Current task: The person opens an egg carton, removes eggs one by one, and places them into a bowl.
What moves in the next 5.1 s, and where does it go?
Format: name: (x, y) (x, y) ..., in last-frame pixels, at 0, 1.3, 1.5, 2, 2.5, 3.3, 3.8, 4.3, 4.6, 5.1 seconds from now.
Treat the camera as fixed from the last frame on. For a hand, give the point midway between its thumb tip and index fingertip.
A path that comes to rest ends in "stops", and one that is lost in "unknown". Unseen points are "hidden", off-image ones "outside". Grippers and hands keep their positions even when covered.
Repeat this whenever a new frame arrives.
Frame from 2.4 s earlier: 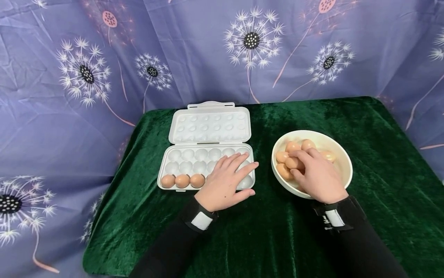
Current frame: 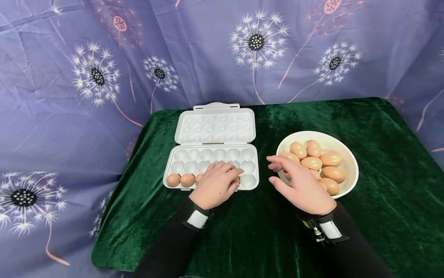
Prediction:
brown egg: (320, 187) (314, 185) (308, 184) (310, 179) (288, 177) (256, 177) (249, 178) stops
left hand: (243, 178) (281, 181) (278, 181) (279, 181) (283, 180) (263, 177) (254, 178) (257, 180) (263, 175) (264, 176)
right hand: (272, 168) (305, 186) (300, 185) (303, 179) (285, 171) (263, 167) (280, 164) (296, 157) (293, 162) (286, 169)

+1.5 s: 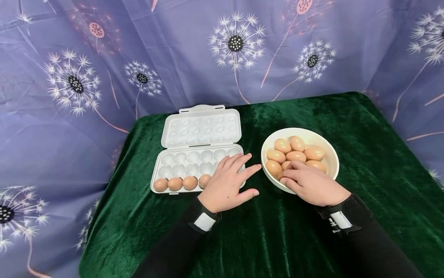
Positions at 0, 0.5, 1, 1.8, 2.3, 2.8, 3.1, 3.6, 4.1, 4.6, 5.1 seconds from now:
brown egg: (289, 180) (290, 175) (268, 174) (239, 176) (234, 178) stops
left hand: (261, 179) (262, 178) (264, 177) (245, 176) (239, 177) (242, 179) (247, 174) (248, 175) (244, 176) (243, 177) (247, 174)
right hand: (283, 181) (285, 175) (267, 168) (245, 165) (261, 162) (277, 154) (275, 159) (269, 167) (273, 172) (282, 177) (269, 166)

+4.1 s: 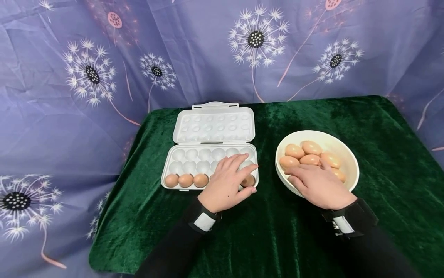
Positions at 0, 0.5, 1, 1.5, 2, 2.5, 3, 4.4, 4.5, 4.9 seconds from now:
brown egg: (293, 178) (296, 178) (289, 172) (262, 178) (248, 178) (193, 166) (174, 164) stops
brown egg: (289, 162) (289, 162) (289, 162) (289, 162) (289, 162) (289, 162) (289, 162) (289, 162) (289, 162) (287, 177)
left hand: (259, 178) (259, 179) (263, 176) (266, 176) (253, 177) (197, 165) (177, 161) (218, 163) (223, 165) (230, 167)
right hand: (289, 176) (299, 182) (287, 170) (264, 169) (254, 171) (265, 165) (269, 165) (292, 170) (292, 173) (288, 174)

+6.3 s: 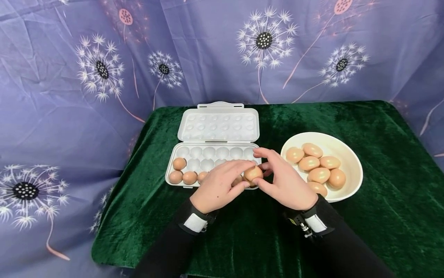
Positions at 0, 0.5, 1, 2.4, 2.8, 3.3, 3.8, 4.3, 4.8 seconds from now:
brown egg: (253, 174) (240, 173) (198, 163) hidden (193, 163) stops
brown egg: (317, 189) (317, 189) (317, 189) (317, 189) (317, 189) (307, 181) (299, 170) (266, 172) (258, 176)
left hand: (254, 174) (244, 172) (205, 161) (227, 163) (240, 168) (244, 171) (246, 171) (261, 177) (261, 177)
right hand: (255, 166) (251, 165) (263, 160) (287, 161) (314, 177) (301, 184) (295, 168) (265, 162) (257, 168)

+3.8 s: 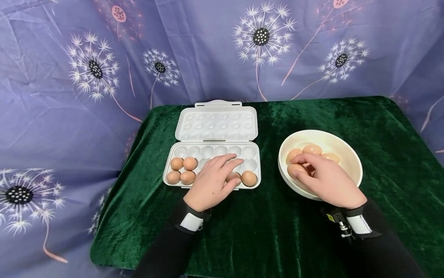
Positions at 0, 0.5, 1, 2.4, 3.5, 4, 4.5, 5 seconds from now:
brown egg: (297, 171) (263, 174) (255, 178) (205, 163) stops
brown egg: (315, 182) (315, 182) (315, 182) (315, 182) (315, 182) (307, 180) (289, 172) (270, 178)
left hand: (244, 171) (258, 177) (259, 178) (210, 159) (244, 169) (244, 170) (257, 172) (268, 178)
right hand: (293, 168) (262, 162) (254, 168) (275, 167) (308, 177) (301, 183) (286, 163) (266, 164)

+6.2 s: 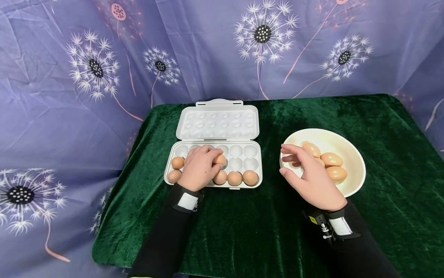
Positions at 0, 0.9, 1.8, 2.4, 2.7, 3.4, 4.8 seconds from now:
brown egg: (318, 164) hidden (300, 174) (285, 165) (270, 168) (259, 168) hidden
left hand: (224, 158) (239, 158) (252, 170) (261, 168) (267, 170) (263, 168) (258, 164)
right hand: (284, 158) (292, 162) (301, 176) (284, 164) (271, 165) (271, 165) (295, 166)

